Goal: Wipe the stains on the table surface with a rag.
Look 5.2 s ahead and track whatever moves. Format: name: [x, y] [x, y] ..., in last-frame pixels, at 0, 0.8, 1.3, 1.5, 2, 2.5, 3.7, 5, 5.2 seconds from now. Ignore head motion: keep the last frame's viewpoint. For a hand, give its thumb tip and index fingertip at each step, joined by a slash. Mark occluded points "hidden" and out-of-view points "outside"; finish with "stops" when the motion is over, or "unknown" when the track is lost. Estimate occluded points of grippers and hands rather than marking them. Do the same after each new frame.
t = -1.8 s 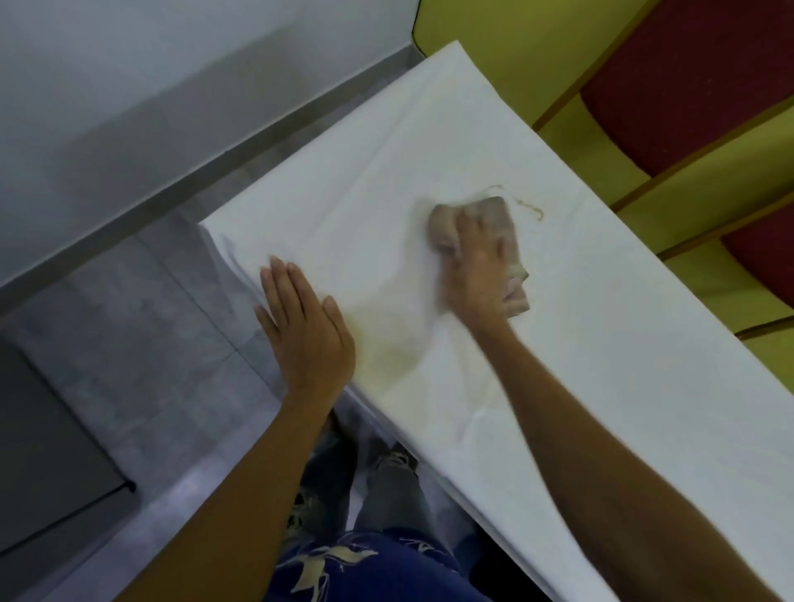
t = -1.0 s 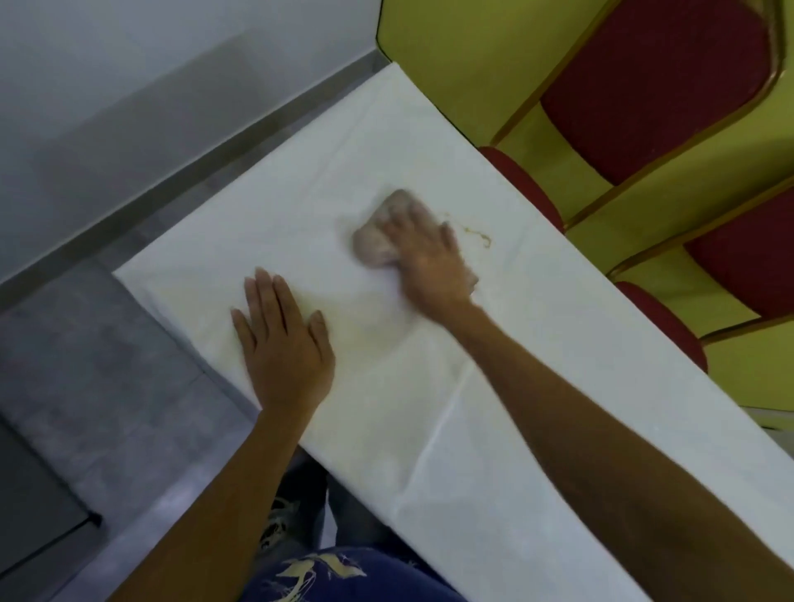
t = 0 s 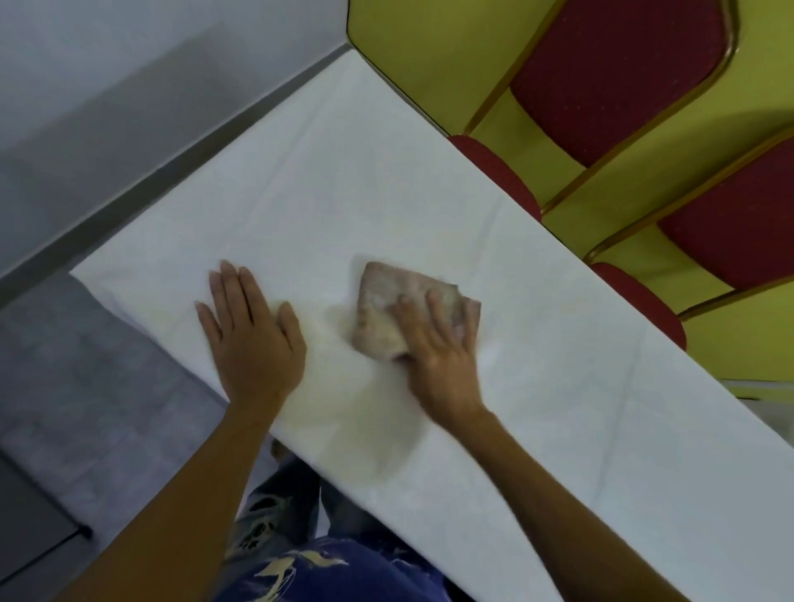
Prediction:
beige cleaning rag: [409, 312] [338, 195] [297, 167] [285, 172] [376, 144] [391, 197] [459, 281] [560, 308] [694, 407]
left hand: [277, 306]/[233, 273] [161, 309]/[128, 280] [159, 314]/[126, 281] [160, 313]/[126, 280] [171, 318]/[132, 281] [174, 324]/[140, 274] [292, 372]/[266, 334] [442, 377]/[428, 333] [442, 375]/[426, 332]
right hand: [417, 348]/[407, 306] [328, 209]/[332, 179] [303, 195]/[289, 150] [284, 189]/[280, 135] [358, 157]/[367, 127] [390, 220]/[388, 183] [440, 301]/[450, 272] [540, 324]/[556, 299] [683, 409]/[704, 400]

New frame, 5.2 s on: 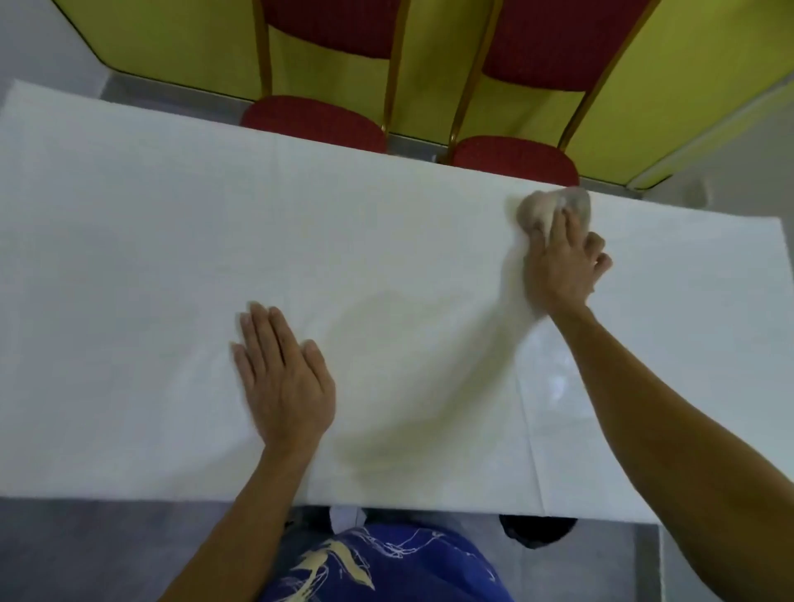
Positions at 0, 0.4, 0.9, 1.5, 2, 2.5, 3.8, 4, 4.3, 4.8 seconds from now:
beige cleaning rag: [556, 226] [389, 304] [437, 344] [415, 411] [527, 430] [622, 458] [784, 413] [645, 387] [746, 357] [652, 312]
left hand: [301, 345]/[263, 315] [301, 348]/[264, 317] [203, 428]/[177, 394] [232, 433]/[208, 394] [289, 432]/[263, 389] [420, 432]/[404, 384] [571, 412]/[551, 370] [593, 385]/[559, 343] [587, 383]/[559, 344] [574, 336]/[548, 303]
right hand: [546, 233]/[563, 213] [379, 335]/[379, 298] [416, 365]/[435, 337] [393, 428]/[403, 390] [517, 430]/[538, 410] [619, 470]/[637, 448] [778, 416]/outside [635, 415]/[644, 383] [742, 364]/[761, 338] [646, 327]/[650, 296]

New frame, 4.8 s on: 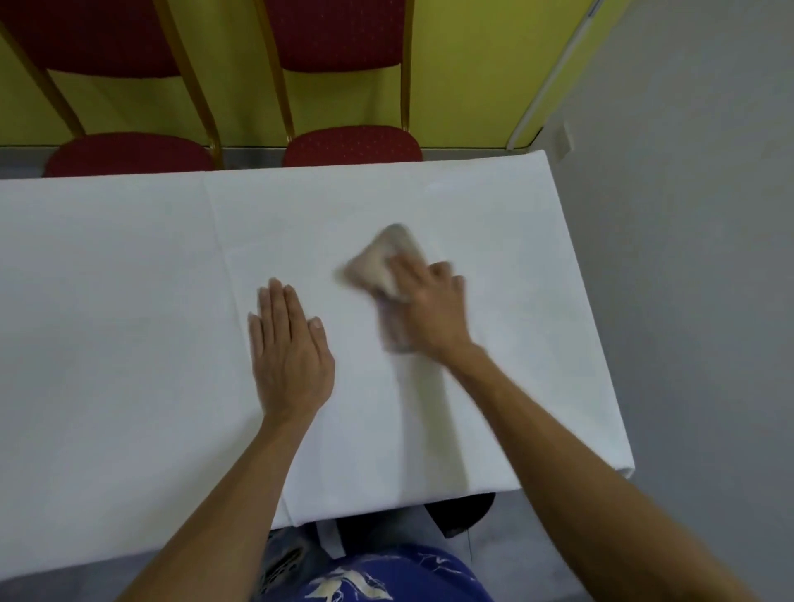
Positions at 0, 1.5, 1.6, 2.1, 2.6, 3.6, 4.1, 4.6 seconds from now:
beige cleaning rag: [393, 278] [404, 177] [336, 189] [442, 204] [506, 308] [257, 450] [184, 453] [352, 425]
left hand: [308, 323]/[279, 293] [308, 322]/[279, 291] [308, 322]/[280, 291] [307, 321]/[277, 290] [287, 354]/[268, 317] [171, 474]/[145, 425] [88, 519]/[59, 474] [82, 528]/[56, 477]
right hand: [387, 296]/[391, 262] [394, 190]/[389, 167] [340, 211]/[321, 188] [436, 214]/[438, 200] [500, 337]/[501, 321] [256, 508]/[258, 457] [181, 506]/[184, 459] [347, 474]/[355, 417]

